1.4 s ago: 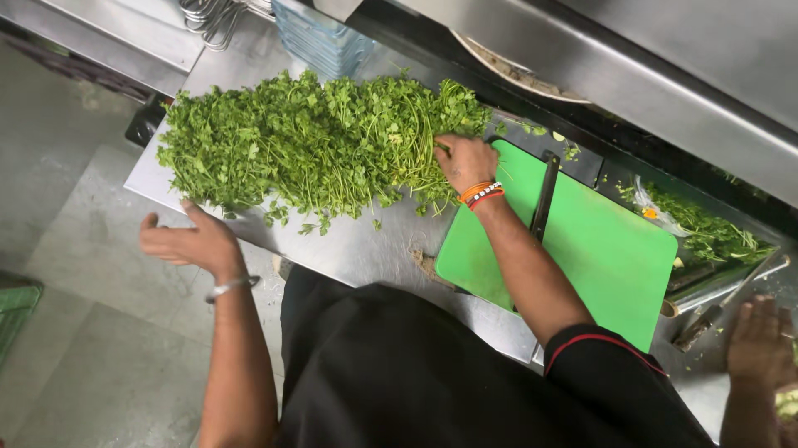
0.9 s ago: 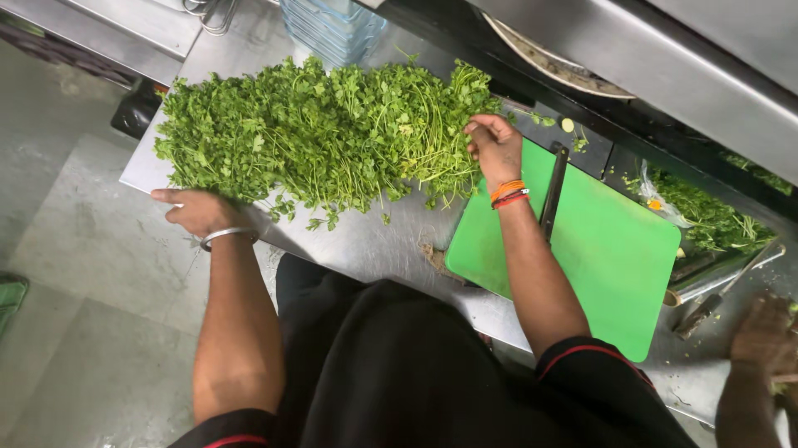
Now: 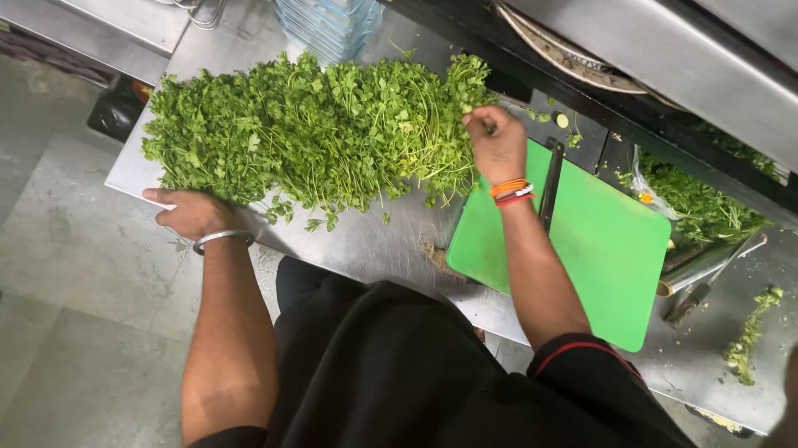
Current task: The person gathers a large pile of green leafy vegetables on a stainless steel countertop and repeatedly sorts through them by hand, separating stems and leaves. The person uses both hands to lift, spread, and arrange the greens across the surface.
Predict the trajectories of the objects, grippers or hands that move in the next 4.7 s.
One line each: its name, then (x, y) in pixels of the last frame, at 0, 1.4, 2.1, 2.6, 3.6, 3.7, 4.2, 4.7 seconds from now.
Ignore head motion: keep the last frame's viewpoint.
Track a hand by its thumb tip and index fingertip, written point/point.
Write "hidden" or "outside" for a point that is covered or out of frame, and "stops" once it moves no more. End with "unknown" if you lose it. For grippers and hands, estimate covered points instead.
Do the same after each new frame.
long coriander sprig with yellowed leaves: hidden (455, 107) (459, 104) (460, 137) (461, 124) (454, 119) (552, 127) (577, 147)
right hand: (467, 119)/(467, 117) (450, 114)/(449, 115) (447, 110)/(449, 113) (440, 144)/(444, 130) (437, 121)/(433, 117) (453, 116)/(448, 114) (579, 125)/(569, 120) (609, 147)/(599, 150)

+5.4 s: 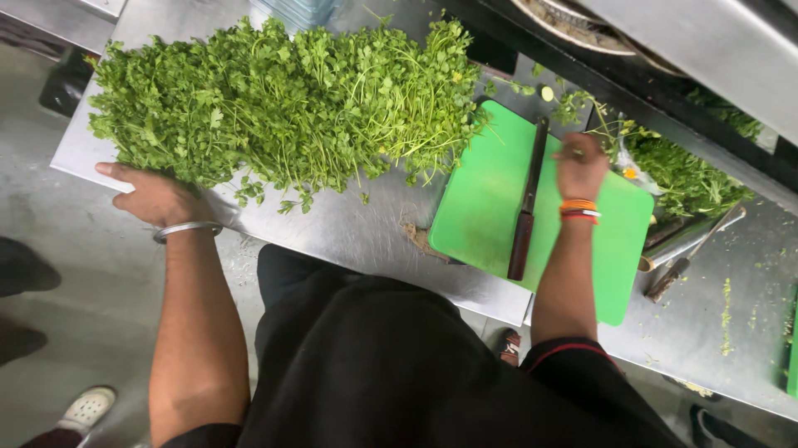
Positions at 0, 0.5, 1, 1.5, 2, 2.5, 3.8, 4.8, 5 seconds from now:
large pile of green coriander: (287, 106) (287, 106) (287, 106) (216, 78) (192, 81) (159, 61) (227, 68) stops
left hand: (103, 163)/(134, 181) (120, 157)/(130, 186) (161, 120)/(92, 125) (115, 140)/(109, 111) (87, 121)/(83, 119) (65, 127)/(31, 87) (184, 145)/(186, 122) (177, 133)/(197, 114) (175, 137)/(185, 116)
right hand: (569, 146)/(568, 139) (396, 123)/(395, 111) (321, 167)/(318, 152) (183, 152)/(185, 138) (157, 158)/(165, 146) (132, 140)/(145, 127) (305, 77)/(323, 62) (307, 86)/(320, 81) (299, 82)/(319, 69)

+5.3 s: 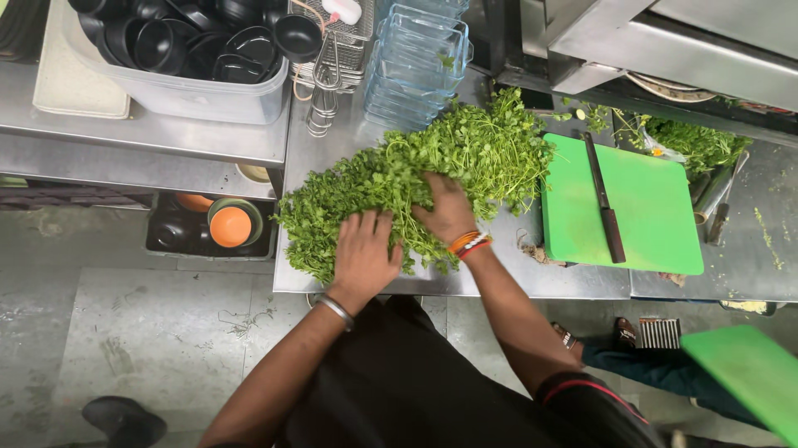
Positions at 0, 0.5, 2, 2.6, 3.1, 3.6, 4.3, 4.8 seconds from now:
left hand: (395, 246)/(387, 213) (382, 235)/(373, 214) (348, 238)/(335, 232) (349, 244)/(332, 225) (313, 251)/(280, 240) (330, 248)/(308, 234) (327, 251)/(306, 228) (346, 265)/(355, 244)
right hand: (416, 201)/(430, 168) (433, 194)/(441, 164) (431, 192)/(438, 165) (406, 194)/(405, 181) (349, 240)/(364, 202) (381, 212)/(386, 191) (384, 219)/(395, 192) (413, 195)/(413, 171)

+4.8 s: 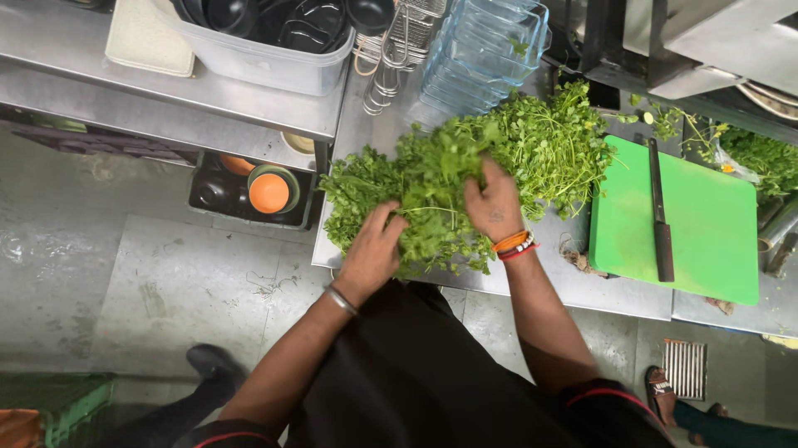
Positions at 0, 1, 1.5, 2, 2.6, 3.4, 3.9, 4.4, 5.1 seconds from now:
large pile of green coriander: (464, 178) (469, 171) (474, 174) (479, 175) (516, 189) (488, 188) (490, 190) (479, 190) (472, 190)
left hand: (389, 243)/(401, 224) (399, 238)/(401, 223) (415, 227)/(423, 201) (407, 181)/(388, 160) (419, 186)/(399, 173) (492, 228)/(493, 201) (477, 211)/(476, 191) (515, 204)/(513, 187) (508, 173)/(486, 163)
right hand: (466, 182)/(469, 157) (468, 175)/(468, 151) (450, 185)/(459, 151) (484, 207)/(495, 184) (485, 209)/(483, 196) (526, 162)/(530, 141) (496, 204)/(505, 164) (519, 163)/(536, 139) (551, 175)/(556, 148)

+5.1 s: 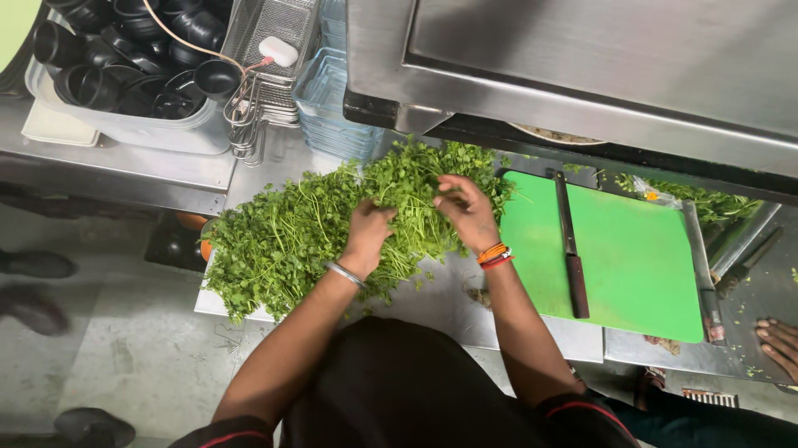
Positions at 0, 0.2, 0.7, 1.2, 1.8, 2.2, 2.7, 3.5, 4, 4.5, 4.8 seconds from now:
large pile of green coriander: (359, 227) (357, 227) (358, 228) (345, 222) (355, 229) (372, 235) (369, 230) (383, 238) (404, 231) (387, 230) (385, 233)
left hand: (395, 208)/(385, 200) (395, 219)/(386, 207) (399, 212)/(382, 208) (388, 225)/(383, 227) (456, 192)/(445, 191) (464, 186)/(445, 180) (479, 208)/(465, 185) (440, 236)/(427, 218) (390, 253)/(376, 243) (357, 246)/(330, 236) (365, 252)/(344, 234)
right hand: (432, 207)/(435, 182) (414, 215)/(421, 192) (455, 188)/(457, 174) (468, 181)/(472, 171) (472, 182)/(469, 154) (494, 177)/(495, 151) (490, 178)/(497, 163) (483, 191)/(491, 173) (481, 204)/(481, 191) (419, 206)/(422, 188) (426, 200)/(431, 175)

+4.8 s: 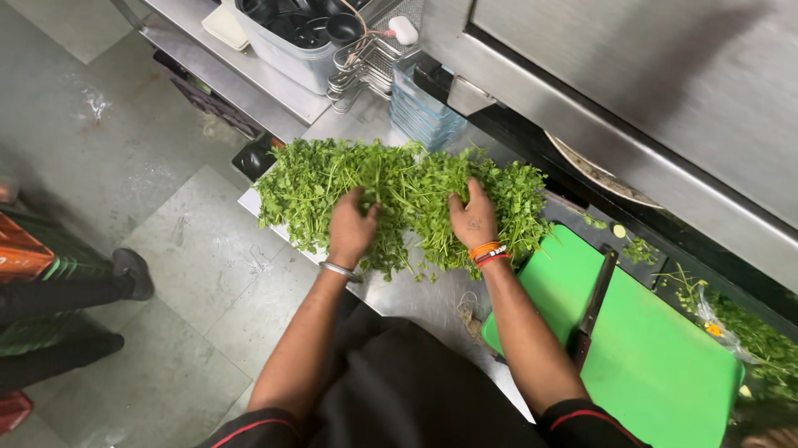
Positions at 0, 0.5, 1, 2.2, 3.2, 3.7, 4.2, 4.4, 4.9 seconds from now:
large pile of green coriander: (401, 203) (405, 201) (405, 203) (409, 203) (409, 205) (409, 206) (411, 201) (417, 200) (418, 203)
left hand: (377, 208)/(367, 186) (379, 205)/(368, 197) (391, 218)/(384, 188) (349, 191)/(344, 179) (315, 187)/(297, 168) (320, 198)/(310, 182) (370, 212)/(370, 195) (385, 212)/(389, 198) (385, 226)/(403, 208)
right hand: (451, 193)/(467, 176) (445, 204)/(459, 184) (420, 215)/(443, 193) (424, 217)/(444, 206) (423, 218)/(443, 216) (439, 206)/(450, 195) (455, 219)/(462, 200) (440, 214)/(447, 195) (447, 203)/(451, 185)

